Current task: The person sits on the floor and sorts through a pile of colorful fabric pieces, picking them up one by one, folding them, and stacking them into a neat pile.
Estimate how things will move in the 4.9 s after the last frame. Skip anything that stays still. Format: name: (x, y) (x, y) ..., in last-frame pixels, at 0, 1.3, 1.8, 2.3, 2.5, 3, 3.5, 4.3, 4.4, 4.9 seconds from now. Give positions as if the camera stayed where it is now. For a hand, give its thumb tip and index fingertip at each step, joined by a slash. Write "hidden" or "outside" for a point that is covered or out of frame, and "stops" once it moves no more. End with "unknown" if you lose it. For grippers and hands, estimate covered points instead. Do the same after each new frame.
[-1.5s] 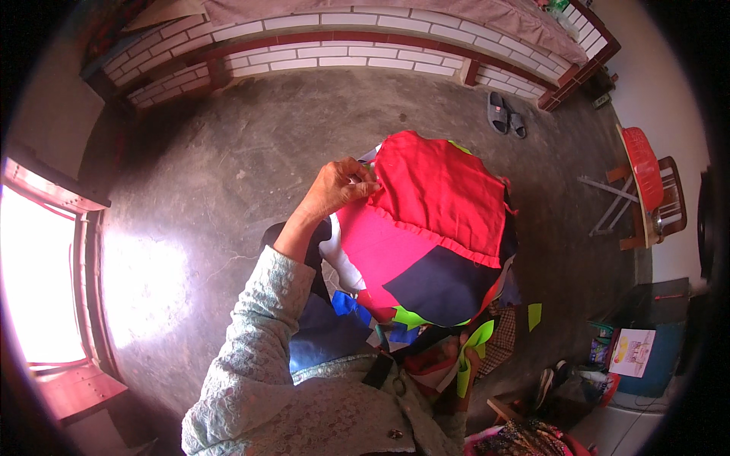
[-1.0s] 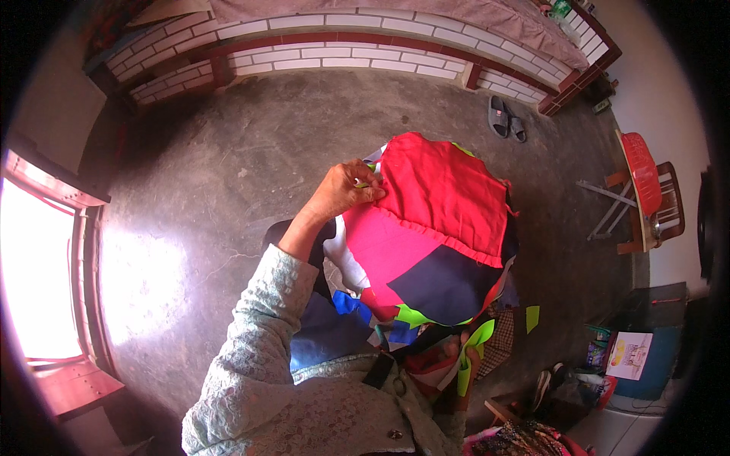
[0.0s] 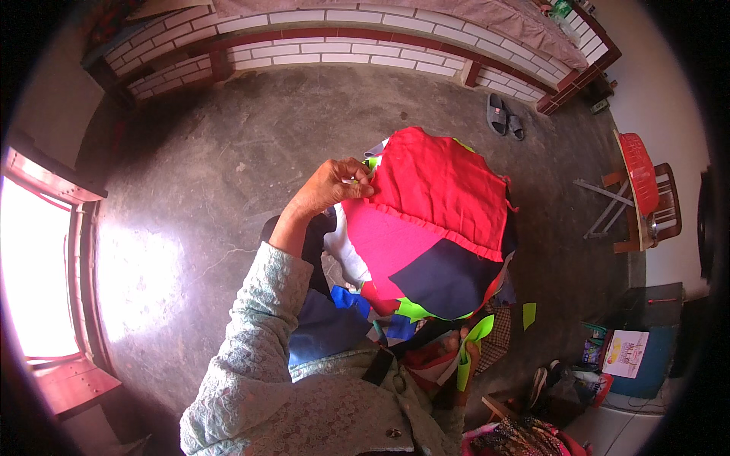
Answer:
left hand: (372, 194)/(366, 191) (364, 192)/(358, 190) (361, 191)/(356, 186) (356, 189)/(354, 184) stops

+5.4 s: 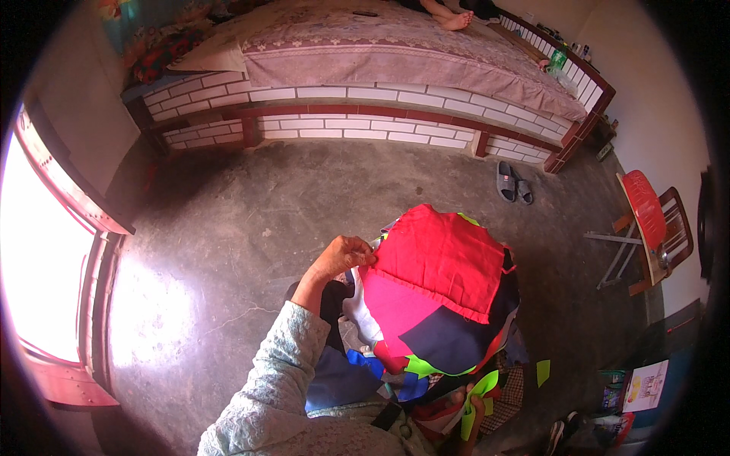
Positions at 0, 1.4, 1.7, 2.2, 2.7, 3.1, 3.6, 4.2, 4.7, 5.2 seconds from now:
left hand: (373, 260)/(369, 260) (453, 290)/(452, 254) (447, 289)/(445, 252) (447, 293)/(445, 252) (441, 296)/(446, 252) (447, 299)/(451, 274) (444, 339)/(451, 309) (443, 348)/(453, 313) (464, 340)/(470, 297) (470, 339)/(483, 314)

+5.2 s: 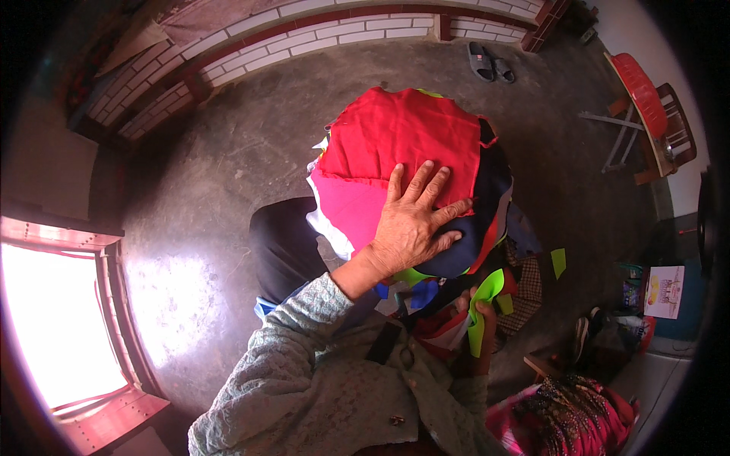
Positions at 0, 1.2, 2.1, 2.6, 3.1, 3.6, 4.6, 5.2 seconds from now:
long neon green fabric piece: (484, 295) (479, 294) (464, 295) (464, 272) (479, 284) (481, 297) (458, 97) (438, 108)
short neon green fabric piece: hidden hidden hidden (457, 342) (476, 340) (474, 352) (463, 337) (463, 334)
left hand: (460, 236)/(469, 202) (464, 282)/(480, 257) (475, 278)/(470, 280) (466, 252)/(468, 253) (470, 273)/(480, 265) (479, 286)/(487, 277) (440, 82)/(438, 79) (406, 99)/(391, 92)
right hand: (482, 305)/(473, 295) (476, 304)/(465, 292) (467, 309)/(456, 288) (460, 310)/(456, 287) (481, 304)/(482, 284) (473, 314)/(470, 289) (470, 307)/(465, 292) (472, 304)/(464, 292)

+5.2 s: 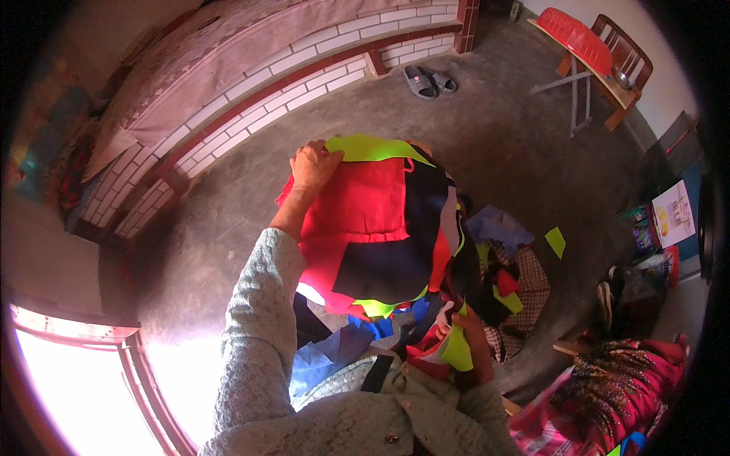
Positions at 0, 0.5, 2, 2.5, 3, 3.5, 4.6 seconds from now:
short neon green fabric piece: (457, 347) (458, 345) (451, 347) (452, 354) (450, 353) (439, 346) (436, 183)
bunch of red, white and dark fabric scraps: (431, 344) (433, 337) (438, 358) (433, 364) (429, 363) (420, 360) (435, 347)
left hand: (339, 153)/(326, 150) (368, 224)/(364, 207) (445, 334)/(439, 320) (447, 345)/(443, 337) (445, 340)/(439, 336) (424, 333)/(423, 330) (411, 165)/(399, 153)

